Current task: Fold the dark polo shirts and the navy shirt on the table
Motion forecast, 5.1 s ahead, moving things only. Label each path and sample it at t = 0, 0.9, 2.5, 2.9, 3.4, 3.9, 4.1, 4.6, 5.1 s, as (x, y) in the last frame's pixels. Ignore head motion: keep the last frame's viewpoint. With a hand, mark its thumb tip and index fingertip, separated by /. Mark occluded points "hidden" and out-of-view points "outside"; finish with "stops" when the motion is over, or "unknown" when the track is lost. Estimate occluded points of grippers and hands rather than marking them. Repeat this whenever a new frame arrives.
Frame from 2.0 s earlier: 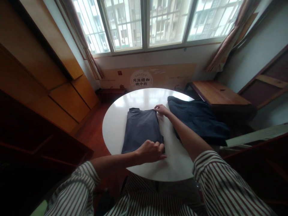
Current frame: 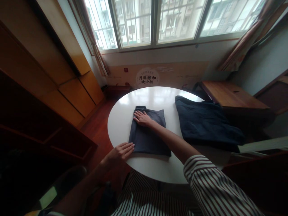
gray-blue polo shirt: (150, 133) (150, 133) (210, 125) (206, 127) (207, 126) (205, 124) (204, 120) stops
left hand: (129, 152)/(135, 150) (171, 159)/(178, 150) (195, 135)/(191, 130) (183, 108)/(178, 109) (189, 101)/(186, 93) (198, 113)/(201, 110) (214, 143)/(215, 131) (213, 151)/(224, 158) (158, 128)/(157, 131)
right hand: (134, 118)/(133, 114) (157, 117)/(159, 112) (209, 100)/(212, 100) (206, 109)/(210, 105) (213, 104)/(213, 95) (200, 106)/(197, 102) (186, 109)/(185, 103) (174, 106)/(178, 101) (170, 119)/(168, 116)

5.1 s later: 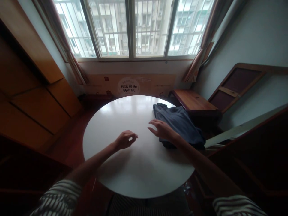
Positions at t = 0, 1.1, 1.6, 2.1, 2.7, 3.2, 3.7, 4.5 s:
left hand: (139, 137)/(139, 140) (133, 142)/(133, 126) (133, 148)/(134, 128) unknown
right hand: (150, 127)/(148, 124) (142, 146)/(143, 126) (140, 147)/(142, 127) stops

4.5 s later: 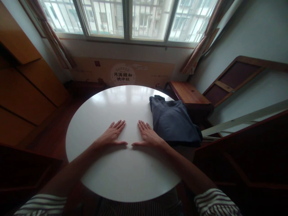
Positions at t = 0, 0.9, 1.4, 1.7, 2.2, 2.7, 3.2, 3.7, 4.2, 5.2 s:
gray-blue polo shirt: (174, 121) (174, 121) (177, 121) (158, 126) (134, 144) (137, 148) (137, 150) (122, 83) (93, 124) (93, 124)
navy shirt: hidden hidden hidden (189, 129) (189, 129) (189, 129) (189, 129) (189, 129) (189, 129) (142, 150)
left hand: (126, 144)/(126, 124) (123, 128)/(117, 135) (122, 127)/(116, 134) (119, 124)/(114, 131) (117, 115)/(116, 115) (143, 132)/(141, 128) (144, 142)/(143, 141) (72, 48)/(83, 52) unknown
right hand: (134, 145)/(138, 124) (161, 114)/(161, 118) (154, 115)/(159, 116) (146, 112)/(149, 113) (148, 125)/(149, 127) (154, 125)/(153, 129) (156, 121)/(153, 128) (163, 116)/(159, 114) (155, 120)/(159, 119) (164, 116)/(163, 122)

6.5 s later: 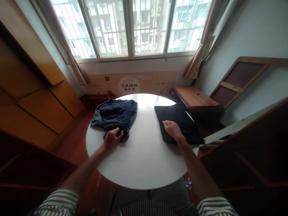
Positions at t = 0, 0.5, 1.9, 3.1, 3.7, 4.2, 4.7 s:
black polo shirt: (180, 124) (144, 150) hidden (124, 115) stops
black polo shirt: hidden (183, 124) (183, 124) (150, 150) (151, 149) (128, 105) (131, 113)
left hand: (123, 131)/(122, 130) (126, 131)/(123, 136) unknown
right hand: (163, 121)/(165, 127) (159, 120)/(163, 127) (167, 122)/(168, 126) (153, 127)/(155, 132) (166, 122)/(166, 127) stops

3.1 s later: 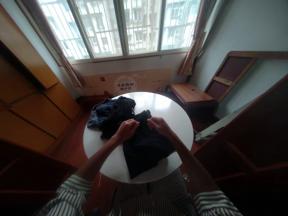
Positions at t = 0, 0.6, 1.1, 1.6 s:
black polo shirt: (146, 145) (148, 144) (123, 103) (128, 111)
left hand: (139, 126)/(138, 128) (148, 124)/(143, 127) (89, 99)/(91, 104) (108, 114)/(104, 111)
right hand: (148, 123)/(151, 128) (161, 118)/(162, 123) stops

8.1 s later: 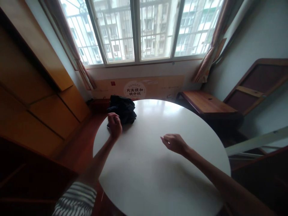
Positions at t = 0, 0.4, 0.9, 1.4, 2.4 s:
right hand: (161, 136)/(167, 144) (163, 141)/(162, 129) (160, 151)/(158, 130) stops

